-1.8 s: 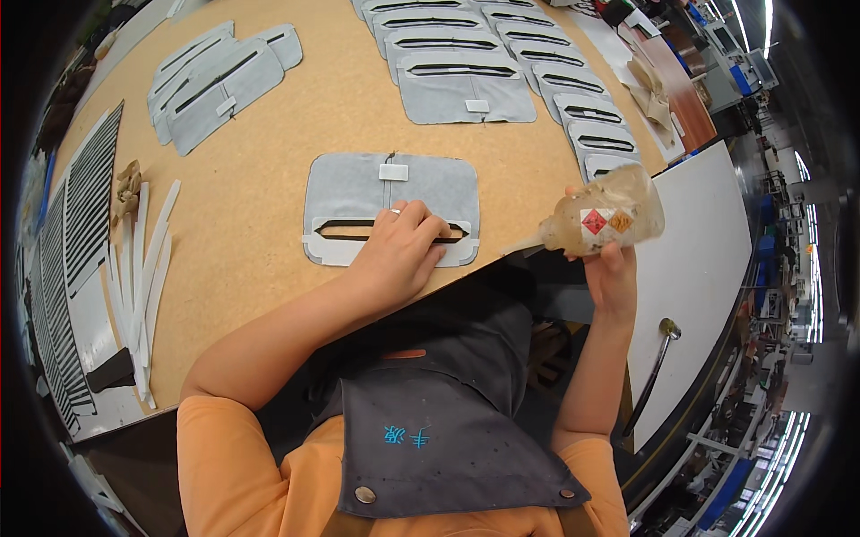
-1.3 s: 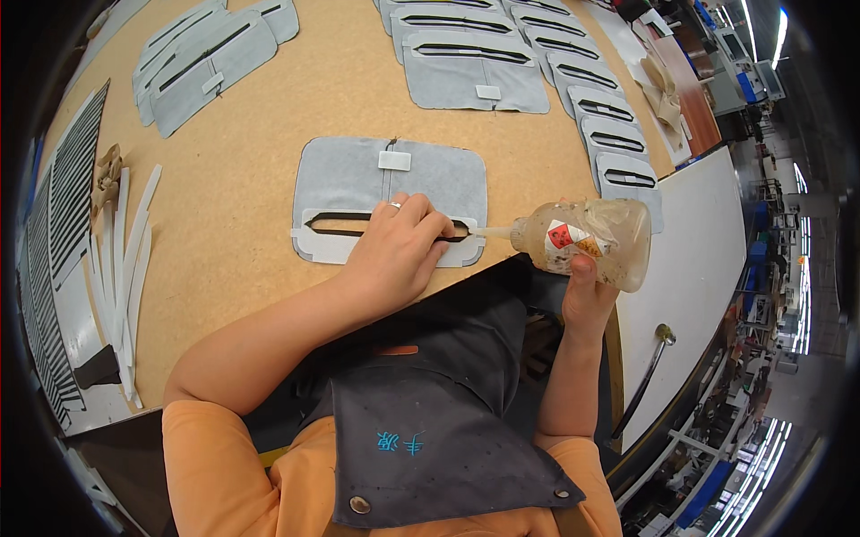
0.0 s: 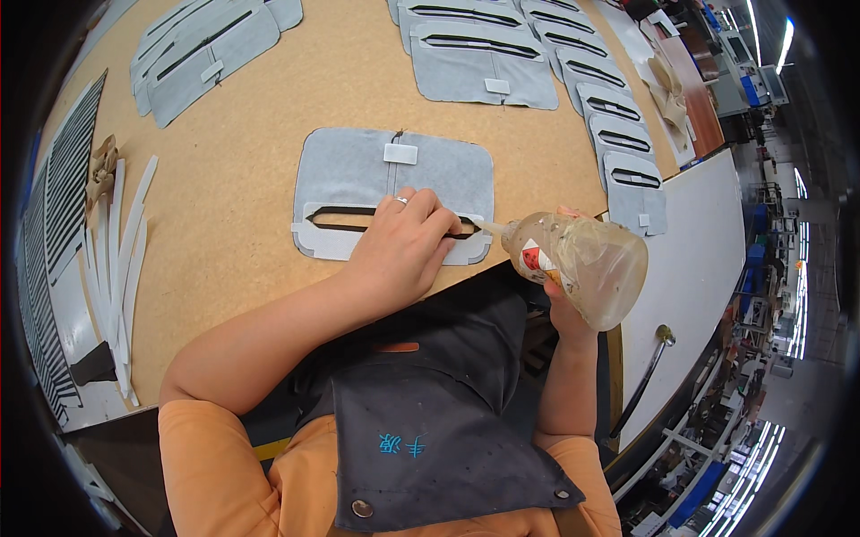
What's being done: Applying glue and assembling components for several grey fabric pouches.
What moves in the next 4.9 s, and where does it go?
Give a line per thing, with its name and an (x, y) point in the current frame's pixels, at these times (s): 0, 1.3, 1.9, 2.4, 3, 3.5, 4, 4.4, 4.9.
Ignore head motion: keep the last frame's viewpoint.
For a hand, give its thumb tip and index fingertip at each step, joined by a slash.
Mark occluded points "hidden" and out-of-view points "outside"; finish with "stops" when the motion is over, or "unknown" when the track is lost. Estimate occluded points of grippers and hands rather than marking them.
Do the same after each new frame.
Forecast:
translucent glue bottle: (575, 262) (573, 274) (654, 271) (635, 268) (586, 238) (581, 251) (573, 256) (611, 254) (581, 275)
grey fabric pouch panel: hidden (397, 197) (404, 195) (423, 155) (404, 253) stops
right hand: (510, 295)/(584, 214) (557, 295)/(585, 240) (669, 282)/(652, 244) (664, 285)/(634, 238) (587, 250)/(593, 215) (550, 275)/(583, 228) (537, 284)/(583, 221) (623, 271)/(606, 228) (563, 296)/(586, 242)

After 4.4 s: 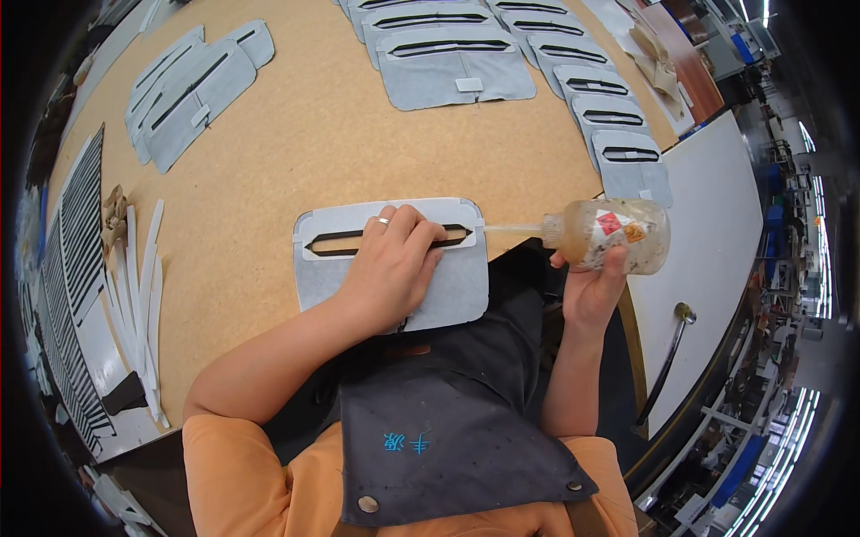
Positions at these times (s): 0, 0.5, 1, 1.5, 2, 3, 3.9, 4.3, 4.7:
translucent glue bottle: (611, 236) (581, 262) (574, 269) (682, 269) (645, 243) (574, 159) stops
grey fabric pouch panel: (392, 264) (392, 264) (390, 265) (461, 118) (491, 93) (480, 95) stops
grey fabric pouch panel: (198, 105) (198, 105) (198, 105) (198, 105) (198, 105) (353, 251) (361, 265) (361, 271) (376, 266)
left hand: (432, 255)/(438, 238) (432, 254)/(438, 239) (431, 255)/(435, 242) (494, 107)/(489, 99) (498, 78)/(502, 68) (397, 303)/(398, 291) (411, 272)/(414, 224) (407, 266)/(414, 216) (285, 268)/(277, 236)
right hand: (622, 253)/(602, 210) (559, 286)/(582, 228) (541, 304)/(577, 226) (700, 291)/(688, 250) (672, 249)/(650, 227) (444, 169)/(428, 177) (447, 225)/(436, 198) (447, 229)/(440, 212) (344, 293)/(329, 274)

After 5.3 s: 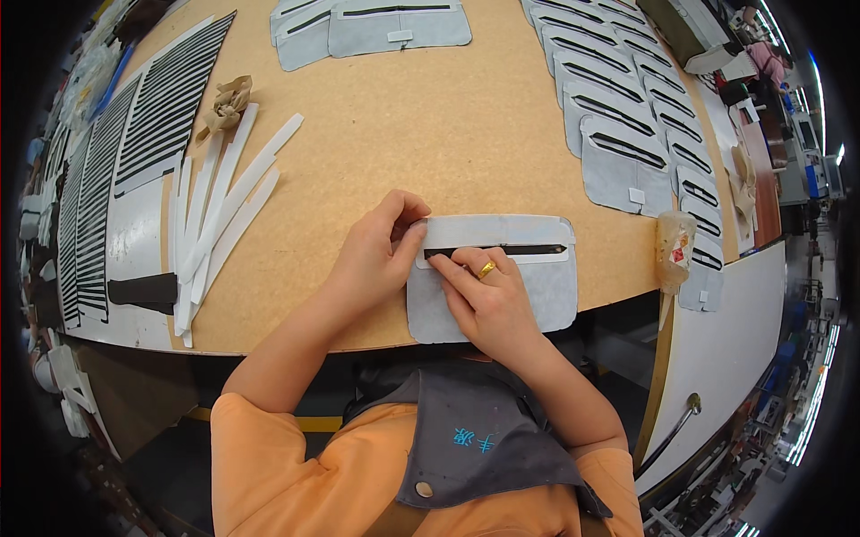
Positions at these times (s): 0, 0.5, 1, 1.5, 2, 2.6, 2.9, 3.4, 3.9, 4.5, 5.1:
grey fabric pouch panel: (492, 277) (491, 276) (490, 276) (484, 270) (481, 275) stops
left hand: (420, 229)/(421, 217) (423, 231)/(426, 218) (422, 227)/(423, 216) (489, 295)/(508, 267) (494, 260)/(508, 238) (491, 265)/(525, 250) (473, 270)/(506, 248) (454, 263)/(470, 246) (448, 279)/(473, 260) (445, 280)/(475, 259) (396, 288)/(424, 264)
right hand: (449, 286)/(438, 259) (450, 299)/(433, 261) (448, 290)/(427, 260) (517, 238)/(518, 219) (555, 258)/(556, 243) (549, 261)/(552, 243) (531, 269)/(530, 241) (498, 268)/(495, 250) (501, 280)/(495, 268) (516, 286)/(506, 260) (479, 289)/(467, 262)

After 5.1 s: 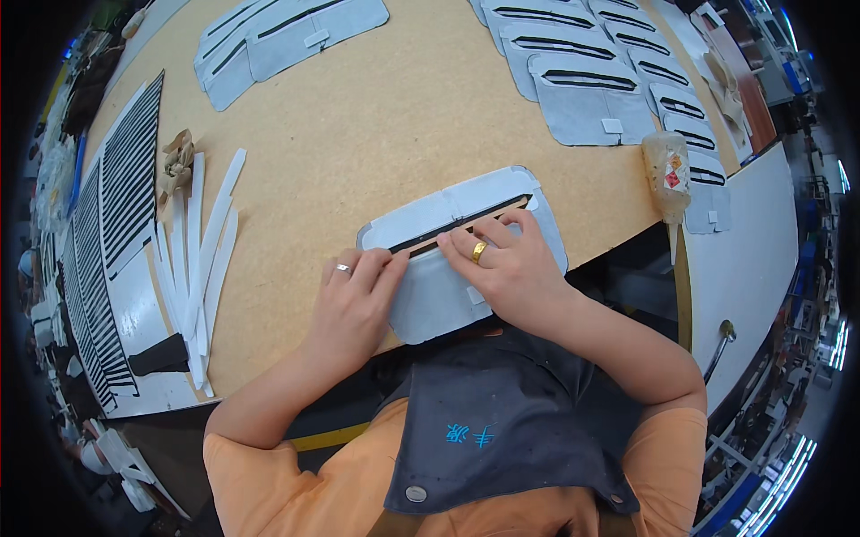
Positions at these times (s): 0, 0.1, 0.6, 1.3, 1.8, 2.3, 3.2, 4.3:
grey fabric pouch panel: (464, 252) (464, 252) (463, 253) (449, 182) (449, 185) (445, 184) (443, 188) (440, 190)
left hand: (385, 287)/(404, 256) (375, 290)/(390, 260) (409, 217)/(402, 195) (465, 280)/(465, 256) (447, 252)/(449, 210) (468, 233)/(470, 204) (479, 218)/(495, 196) (469, 225)/(479, 208)
right hand: (468, 266)/(448, 243) (461, 267)/(442, 240) (545, 225)/(531, 207) (526, 233)/(510, 211) (490, 239)/(467, 207) (538, 208)/(532, 188) (522, 220)/(523, 200) (524, 205)/(528, 196)

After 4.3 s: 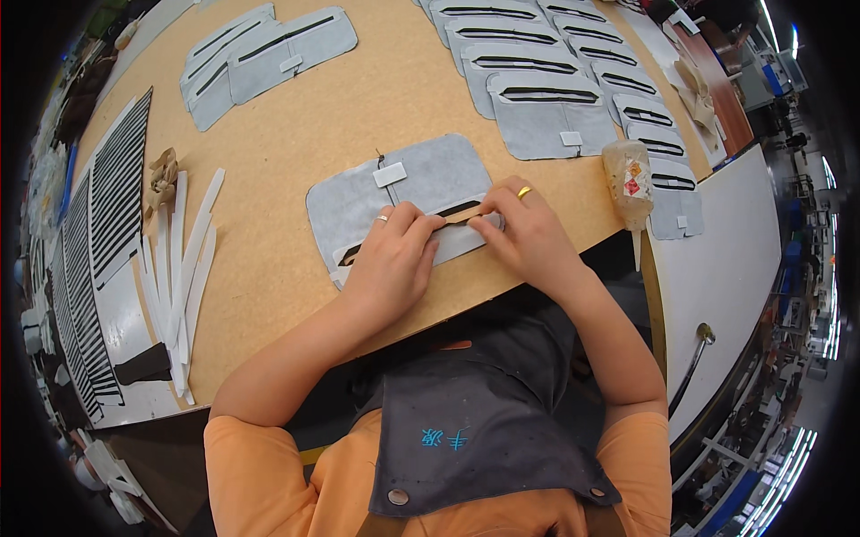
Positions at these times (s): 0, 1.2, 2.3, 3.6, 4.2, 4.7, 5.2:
left hand: (430, 241)/(439, 224) (393, 261)/(407, 247) (388, 279)/(408, 257) (382, 285)/(394, 259) (358, 308)/(363, 277) (366, 299)/(369, 277) (409, 302)/(407, 249)
right hand: (483, 220)/(486, 211) (442, 255)/(420, 241) (445, 269)/(428, 260) (438, 274)/(414, 247) (422, 292)/(394, 263) (479, 252)/(461, 226) (458, 269)/(441, 250)

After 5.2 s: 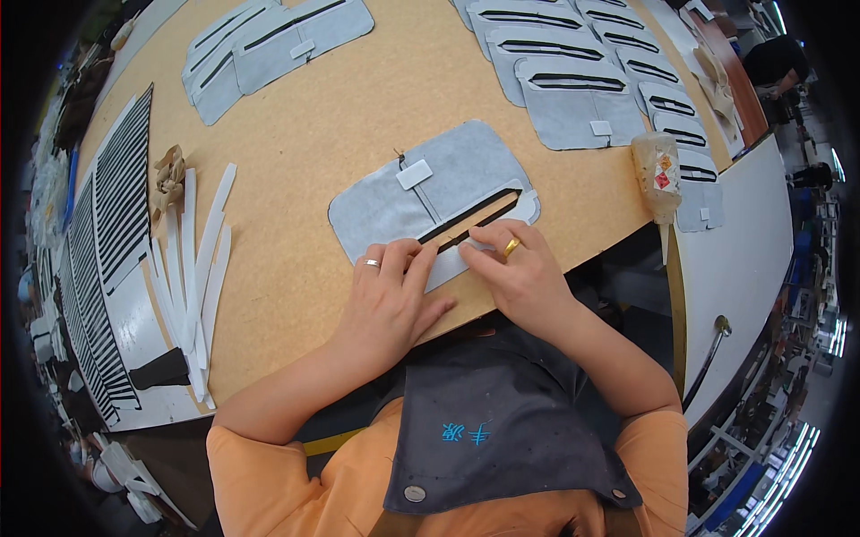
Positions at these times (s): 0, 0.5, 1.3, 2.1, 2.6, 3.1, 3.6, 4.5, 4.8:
grey fabric pouch panel: (434, 204) (525, 255) (689, 272) (689, 274) (684, 271) (688, 273) (683, 271) (685, 275) (689, 279)
small metal hammer: (711, 352) (714, 344) (709, 337) (704, 330) (702, 334) (716, 325) (711, 335) (700, 327) (698, 332)
left hand: (437, 298)/(435, 245) (452, 272)/(475, 267) (657, 332)/(682, 310) (667, 317)/(683, 303) (664, 306)/(690, 294) (666, 317)/(686, 306) (669, 311)/(686, 293) (666, 319)/(684, 304) (665, 319)/(677, 303)
right hand: (488, 264)/(472, 245) (711, 335)/(722, 333) (691, 364)/(712, 342) (684, 353)/(708, 331) (682, 352)/(703, 330) (694, 347)/(716, 324) (693, 358)/(715, 334) (679, 355)/(700, 324) (676, 354)/(699, 328)

